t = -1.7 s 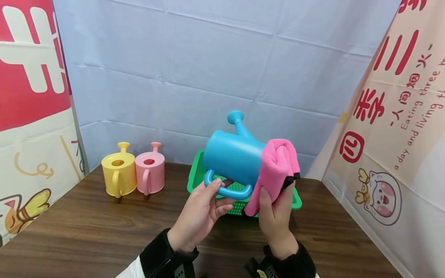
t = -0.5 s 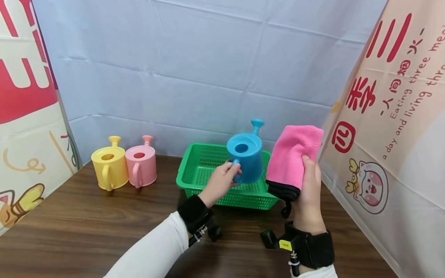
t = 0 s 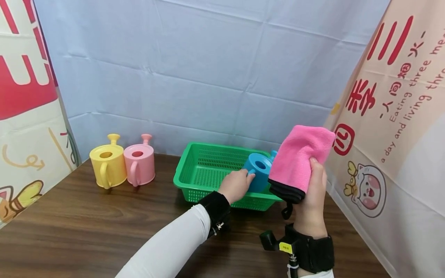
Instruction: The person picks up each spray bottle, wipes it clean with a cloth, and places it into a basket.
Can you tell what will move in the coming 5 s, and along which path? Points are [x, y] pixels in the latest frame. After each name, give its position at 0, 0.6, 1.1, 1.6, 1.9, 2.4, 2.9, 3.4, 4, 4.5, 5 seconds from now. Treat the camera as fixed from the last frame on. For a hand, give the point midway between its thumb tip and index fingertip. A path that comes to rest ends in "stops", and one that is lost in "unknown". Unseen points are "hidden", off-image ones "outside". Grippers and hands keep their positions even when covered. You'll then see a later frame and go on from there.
blue watering can: [259, 171] [255, 176] [241, 148] stops
pink watering can: [140, 164] [140, 164] [140, 164] [139, 160] [148, 156] [190, 139] [206, 154] [199, 150] [216, 164] [209, 163] [205, 160]
pink cloth with black trim: [298, 162] [289, 161] [273, 162] [249, 167] [243, 166] [243, 161] [228, 157] [215, 154] [252, 154] [239, 155] [232, 156]
left hand: [256, 181] [253, 189] [184, 153] [138, 163] [145, 161] [181, 150] [212, 175] [207, 169] [213, 176] stops
right hand: [313, 154] [303, 151] [285, 152] [261, 156] [253, 157] [249, 156] [237, 155] [226, 160] [256, 151] [242, 153] [237, 156]

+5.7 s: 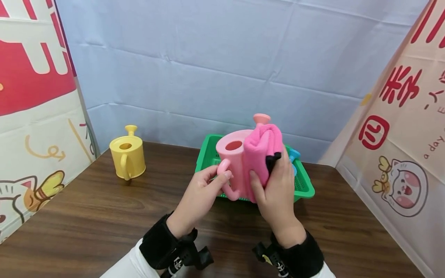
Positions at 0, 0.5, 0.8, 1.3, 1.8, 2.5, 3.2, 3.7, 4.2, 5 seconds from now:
pink watering can: [235, 161] [228, 145] [231, 156] [232, 157] [240, 170] [247, 170] [235, 161] [229, 146] [235, 154] [235, 152]
pink cloth with black trim: [263, 156] [242, 158] [258, 158] [256, 157] [270, 158] [284, 156] [267, 156] [252, 161] [270, 156] [271, 158]
left hand: [239, 175] [236, 175] [240, 178] [244, 184] [245, 182] [239, 175] [233, 173] [227, 167] [226, 166] [231, 175]
right hand: [268, 156] [253, 163] [263, 159] [262, 161] [271, 160] [282, 157] [268, 159] [260, 164] [271, 155] [271, 161]

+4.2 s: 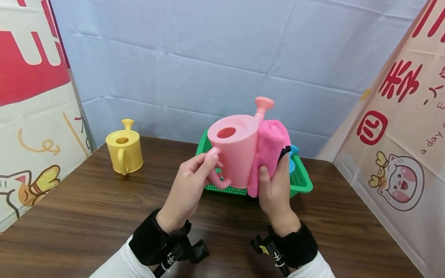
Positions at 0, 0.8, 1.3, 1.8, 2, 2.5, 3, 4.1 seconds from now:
pink watering can: [235, 150] [235, 147] [242, 153] [230, 142] [230, 138] [244, 161] stops
pink cloth with black trim: [270, 151] [271, 154] [278, 152] [248, 156] [242, 158] [281, 154] stops
left hand: [226, 162] [230, 171] [235, 165] [233, 170] [234, 171] [242, 176] [240, 175] [241, 180]
right hand: [271, 151] [271, 156] [277, 152] [257, 162] [253, 164] [281, 154] [276, 152] [275, 155]

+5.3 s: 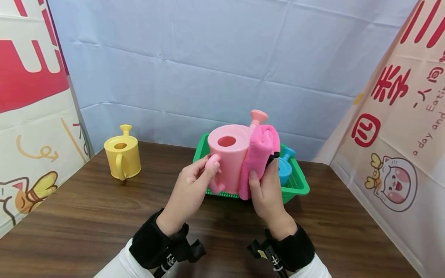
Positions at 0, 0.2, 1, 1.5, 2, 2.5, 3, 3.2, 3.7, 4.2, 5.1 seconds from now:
pink watering can: [230, 158] [223, 153] [220, 141] [221, 141] [224, 144] [242, 166] [237, 157] [230, 153] [228, 147] [246, 165] [232, 159]
pink cloth with black trim: [260, 156] [251, 156] [235, 158] [238, 158] [243, 157] [277, 155] [270, 155] [263, 156] [253, 158] [282, 153] [260, 156]
left hand: [225, 168] [223, 167] [223, 164] [227, 168] [234, 175] [242, 181] [231, 167] [223, 166] [231, 177] [239, 182] [241, 178]
right hand: [259, 156] [254, 158] [242, 166] [245, 163] [252, 160] [276, 153] [271, 153] [261, 157] [259, 159] [284, 152] [266, 158]

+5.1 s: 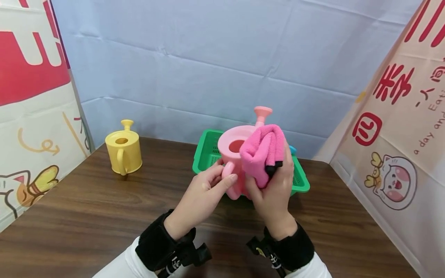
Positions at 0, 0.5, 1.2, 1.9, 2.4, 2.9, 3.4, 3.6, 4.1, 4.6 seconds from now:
pink watering can: [234, 156] [247, 164] [230, 146] [241, 161] [249, 165] [231, 152] [230, 148] [242, 161] [248, 163] [229, 147]
pink cloth with black trim: [263, 154] [283, 152] [253, 155] [275, 153] [284, 152] [259, 154] [256, 155] [276, 154] [284, 152] [254, 156]
right hand: [269, 156] [284, 151] [260, 161] [275, 155] [284, 153] [263, 158] [264, 160] [277, 155] [281, 153] [263, 162]

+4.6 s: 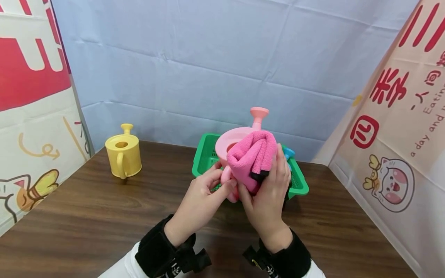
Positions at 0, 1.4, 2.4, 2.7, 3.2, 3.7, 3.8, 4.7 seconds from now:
pink watering can: [228, 149] [249, 168] [232, 141] [235, 157] [248, 167] [233, 135] [233, 135] [250, 165]
pink cloth with black trim: [252, 158] [285, 156] [246, 160] [266, 159] [284, 156] [240, 163] [241, 163] [288, 157]
left hand: [240, 186] [243, 187] [236, 179] [241, 182] [244, 180] [238, 172] [238, 172] [243, 185]
right hand: [261, 164] [285, 155] [256, 168] [272, 164] [284, 156] [251, 169] [251, 170] [290, 158]

